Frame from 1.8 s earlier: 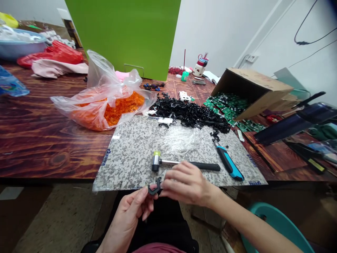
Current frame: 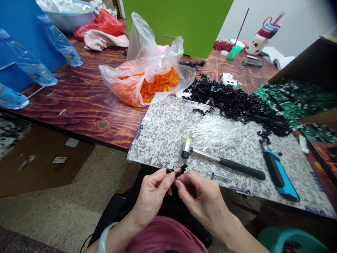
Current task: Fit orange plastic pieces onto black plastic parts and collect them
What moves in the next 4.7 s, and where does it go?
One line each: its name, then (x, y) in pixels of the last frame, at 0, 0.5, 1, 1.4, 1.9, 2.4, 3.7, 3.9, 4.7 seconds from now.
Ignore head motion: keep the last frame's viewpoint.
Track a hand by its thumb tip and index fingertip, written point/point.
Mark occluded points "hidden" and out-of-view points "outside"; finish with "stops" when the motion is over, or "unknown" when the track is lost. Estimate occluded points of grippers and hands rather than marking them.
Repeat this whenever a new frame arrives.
black plastic part: (177, 171) (178, 171) (178, 170) (176, 170) (177, 177) (170, 194) (168, 183) stops
left hand: (175, 174)/(182, 186) (175, 174)/(179, 190) (174, 173)/(179, 184) (172, 173)/(175, 185) (171, 181)/(172, 195) (171, 191)/(167, 210) (168, 184)/(165, 202) (168, 187)/(164, 206) (167, 188)/(165, 206)
right hand: (180, 184)/(178, 192) (181, 183)/(180, 191) (179, 182)/(181, 190) (178, 181)/(181, 184) (181, 184)/(181, 180) (175, 207)/(184, 195) (173, 200)/(173, 183) (172, 196)/(174, 195) (169, 194)/(173, 193)

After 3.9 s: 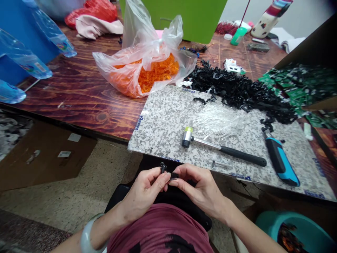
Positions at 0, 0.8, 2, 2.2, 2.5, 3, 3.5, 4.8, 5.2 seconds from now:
black plastic part: (168, 171) (168, 172) (170, 180) (172, 179) (171, 172) (170, 169) (168, 164) hidden (140, 155)
orange plastic piece: hidden hidden hidden hidden hidden hidden hidden (155, 126) (157, 136)
left hand: (169, 174)/(165, 191) (168, 175)/(166, 192) (171, 184)/(166, 200) (169, 181)/(167, 196) (168, 182)/(173, 182) (165, 173)/(169, 176) (165, 169)/(172, 180) unknown
right hand: (173, 182)/(175, 181) (169, 180)/(174, 180) (173, 176)/(169, 173) (176, 171)/(174, 171) (179, 168)/(178, 170) (175, 170)/(171, 171) (173, 165)/(172, 172) (160, 121)/(154, 128) (160, 135)/(157, 138)

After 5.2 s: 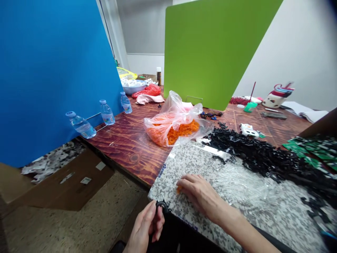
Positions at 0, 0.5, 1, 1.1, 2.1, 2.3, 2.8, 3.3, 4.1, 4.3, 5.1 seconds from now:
black plastic part: (163, 207) (170, 204) (172, 203) (174, 204) (177, 208) (178, 209) (180, 217) (180, 221) (185, 226) (187, 231) outside
orange plastic piece: (179, 189) (183, 195) (181, 205) (177, 208) (178, 211) (179, 213) (180, 221) (181, 225) (185, 231) (188, 236) outside
left hand: (155, 202)/(161, 218) (162, 205)/(169, 218) (168, 209)/(174, 219) (171, 213)/(177, 222) (177, 216)/(180, 229) (176, 217)/(180, 231) (177, 224)/(181, 238) (177, 230)/(182, 244) (181, 236)/(190, 234) (184, 242)/(191, 235) outside
right hand: (182, 188)/(179, 191) (187, 192)/(189, 190) (188, 202)/(188, 201) (186, 208)/(183, 206) (187, 214)/(184, 211) (186, 216)/(184, 211) (184, 221)/(180, 218) (185, 224)/(182, 224) (188, 236)/(186, 226) (193, 241)/(190, 233) outside

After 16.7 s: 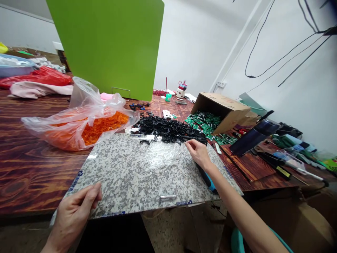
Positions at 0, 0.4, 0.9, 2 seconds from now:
black plastic part: hidden (181, 144) (155, 175) (135, 188)
left hand: (100, 189)/(99, 201) (103, 189)/(102, 202) (158, 181)/(159, 175) (132, 189)/(140, 188)
right hand: (185, 145)/(185, 148) (181, 143)/(181, 141) (161, 171)/(163, 177) (153, 167)/(150, 167)

